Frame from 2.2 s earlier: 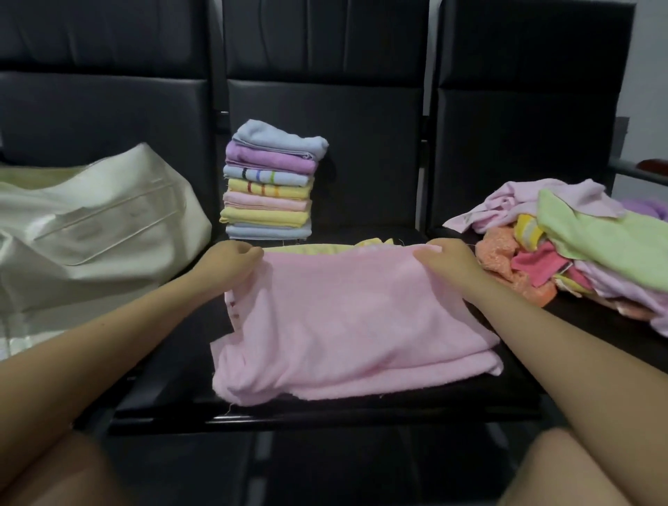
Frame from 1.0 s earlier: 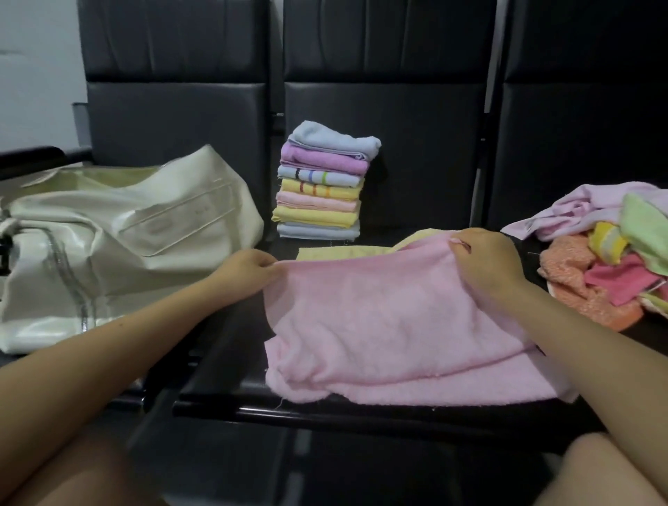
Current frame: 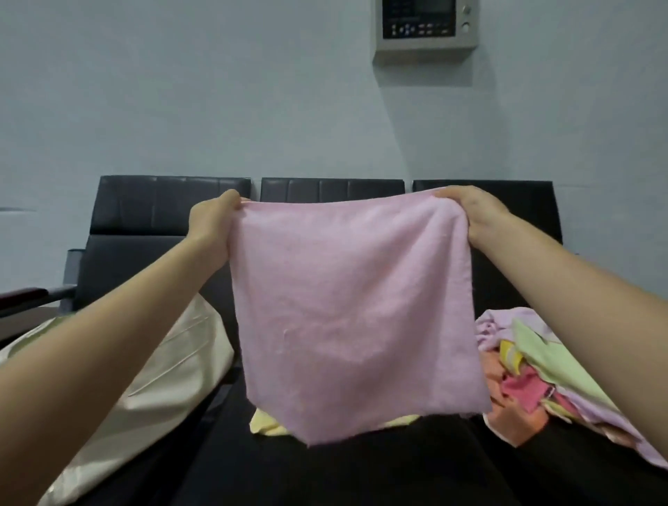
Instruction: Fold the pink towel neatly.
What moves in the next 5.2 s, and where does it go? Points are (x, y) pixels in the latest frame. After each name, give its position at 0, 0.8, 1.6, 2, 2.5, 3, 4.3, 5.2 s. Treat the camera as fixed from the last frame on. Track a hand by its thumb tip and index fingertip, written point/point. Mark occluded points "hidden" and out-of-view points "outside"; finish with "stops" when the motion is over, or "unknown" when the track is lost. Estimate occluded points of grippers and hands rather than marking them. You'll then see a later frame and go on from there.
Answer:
pink towel with red and orange stripes: (357, 313) (350, 462) (346, 443) (337, 431) (333, 424) (324, 410) (340, 406) (349, 414)
left hand: (239, 206)/(252, 204) (262, 364)/(274, 360) (313, 392)/(321, 395) outside/(314, 499) (318, 472)/(308, 464) (273, 407)/(273, 403) (263, 362)/(268, 374) (329, 380)/(329, 373)
right hand: (430, 199)/(427, 196) (410, 361)/(404, 354) (370, 379)/(365, 380) outside/(337, 501) (337, 483)/(340, 479) (353, 404)/(362, 418) (406, 357)/(403, 360) (412, 380)/(425, 388)

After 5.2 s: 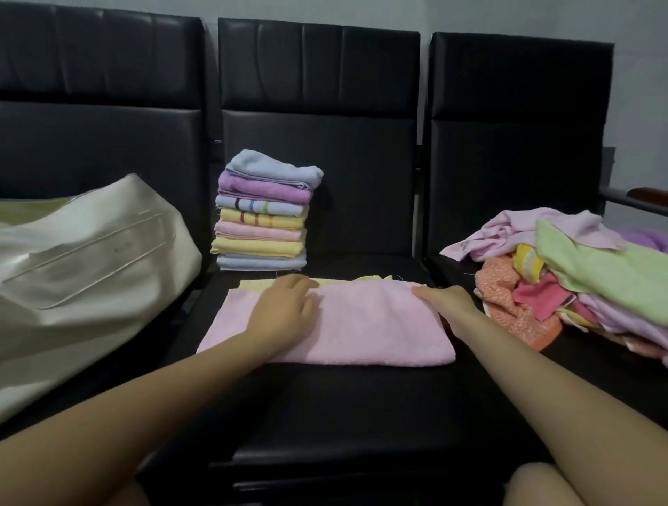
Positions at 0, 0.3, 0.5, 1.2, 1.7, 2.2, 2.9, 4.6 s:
pink towel with red and orange stripes: (339, 323) (340, 324) (340, 320) (312, 332) (305, 329) (299, 315) (240, 321) (303, 259)
left hand: (316, 288)/(316, 281) (334, 312)/(337, 293) (329, 305)/(336, 299) (315, 287)/(318, 277) (291, 299)/(292, 287) (262, 275)/(276, 276) (221, 296)/(213, 310) (286, 231)/(301, 244)
right hand: (415, 288)/(427, 296) (407, 308)/(414, 311) (407, 285)/(408, 285) (344, 293)/(361, 292) (321, 295)/(341, 308) (323, 275)/(323, 283) (249, 310)/(273, 328) (321, 264)/(313, 285)

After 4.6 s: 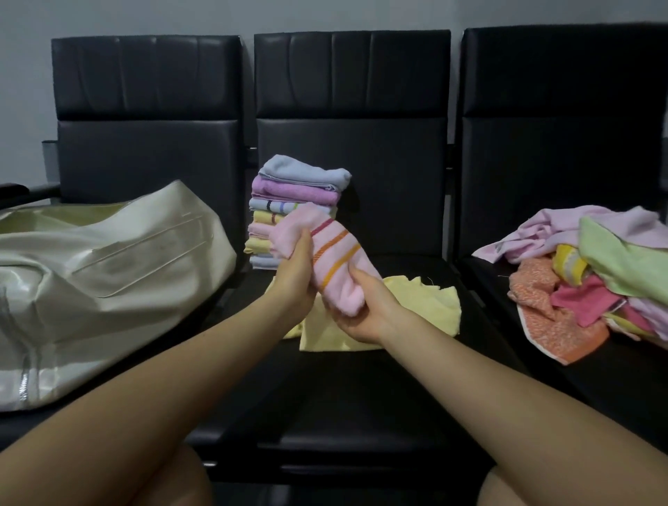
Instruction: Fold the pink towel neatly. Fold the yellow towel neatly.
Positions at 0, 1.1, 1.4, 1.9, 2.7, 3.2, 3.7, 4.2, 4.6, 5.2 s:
pink towel with red and orange stripes: (327, 257) (288, 161) stops
plain yellow towel: (402, 303) (402, 303) (402, 303) (402, 303) (348, 281) (352, 283) (336, 389) (347, 390) (353, 372) (357, 379)
left hand: (310, 230)/(326, 243) (261, 160)/(262, 167) (262, 164)/(242, 163) (312, 281)/(310, 288) (287, 250)/(295, 245) (266, 248)/(269, 257) (294, 381)/(290, 390) (284, 289)/(280, 307) (295, 290)/(284, 298) (278, 288)/(287, 278)
right hand: (344, 262)/(336, 282) (315, 165)/(316, 175) (320, 158)/(325, 175) (321, 318)/(332, 305) (398, 257)/(403, 260) (405, 241)/(405, 252) (350, 420)/(371, 422) (408, 288)/(413, 303) (390, 287)/(392, 296) (405, 292)/(429, 294)

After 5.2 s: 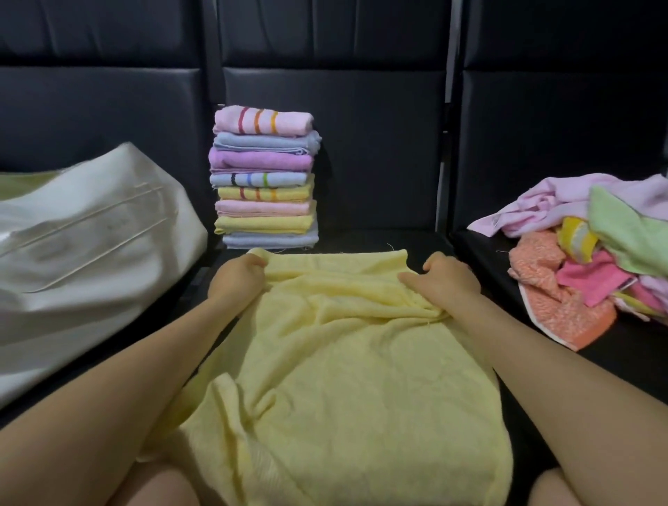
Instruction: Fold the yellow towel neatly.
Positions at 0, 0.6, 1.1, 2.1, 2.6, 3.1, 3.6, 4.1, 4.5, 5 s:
plain yellow towel: (350, 376) (362, 358) (359, 369) (367, 369) (385, 345) (378, 322) (357, 315) (354, 296) (359, 340) (356, 332)
left hand: (257, 270)/(267, 259) (299, 251)/(312, 239) (302, 260)/(301, 242) (354, 326)/(333, 327) (331, 349)/(323, 363) (316, 299)/(306, 326) (290, 277)/(249, 305) (284, 248)/(296, 261) (294, 299)/(279, 333) (266, 268)/(266, 283)
right hand: (400, 272)/(425, 273) (413, 242)/(412, 247) (400, 244)/(399, 238) (368, 293)/(380, 302) (368, 272)/(377, 279) (297, 358)/(320, 358) (381, 303)/(393, 323) (415, 264)/(426, 281) (397, 307)/(430, 321) (453, 260)/(446, 277)

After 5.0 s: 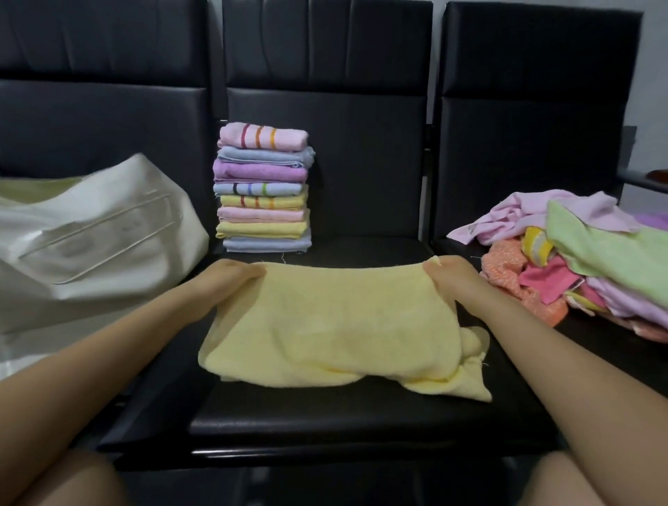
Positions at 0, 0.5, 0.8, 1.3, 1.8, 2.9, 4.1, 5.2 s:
plain yellow towel: (344, 326) (345, 330) (345, 334) (340, 317) (321, 170) (336, 354) (318, 327) (343, 308)
left hand: (266, 267)/(265, 280) (254, 277)/(253, 287) (258, 279)/(250, 283) (241, 262)/(237, 274) (176, 8)/(191, 14) (252, 257)/(255, 260) (392, 418)/(385, 371) (310, 312)/(302, 316)
right hand: (429, 261)/(423, 277) (414, 260)/(403, 262) (406, 274)/(397, 276) (415, 248)/(411, 256) (455, 39)/(441, 52) (405, 256)/(406, 255) (438, 353)/(446, 339) (411, 307)/(410, 316)

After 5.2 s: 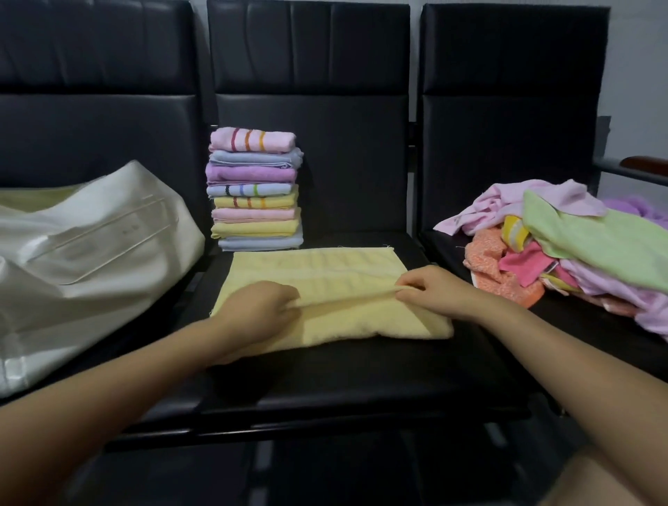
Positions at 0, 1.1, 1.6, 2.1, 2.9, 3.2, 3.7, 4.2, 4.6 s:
plain yellow towel: (332, 297) (319, 291) (327, 292) (313, 291) (298, 295) (300, 292) (311, 286) (290, 293) (292, 293)
left hand: (301, 301)/(294, 306) (226, 248)/(231, 260) (278, 256)/(270, 238) (325, 279)/(323, 267) (299, 275)/(294, 267) (296, 275)/(294, 264) (281, 253)/(301, 269) (269, 277)/(263, 258) (268, 277)/(260, 271)
right hand: (396, 294)/(395, 302) (406, 243)/(399, 231) (387, 258)/(402, 255) (369, 256)/(372, 255) (315, 280)/(321, 263) (321, 276)/(342, 261) (317, 236)/(309, 245) (291, 286)/(315, 266) (298, 277)/(319, 274)

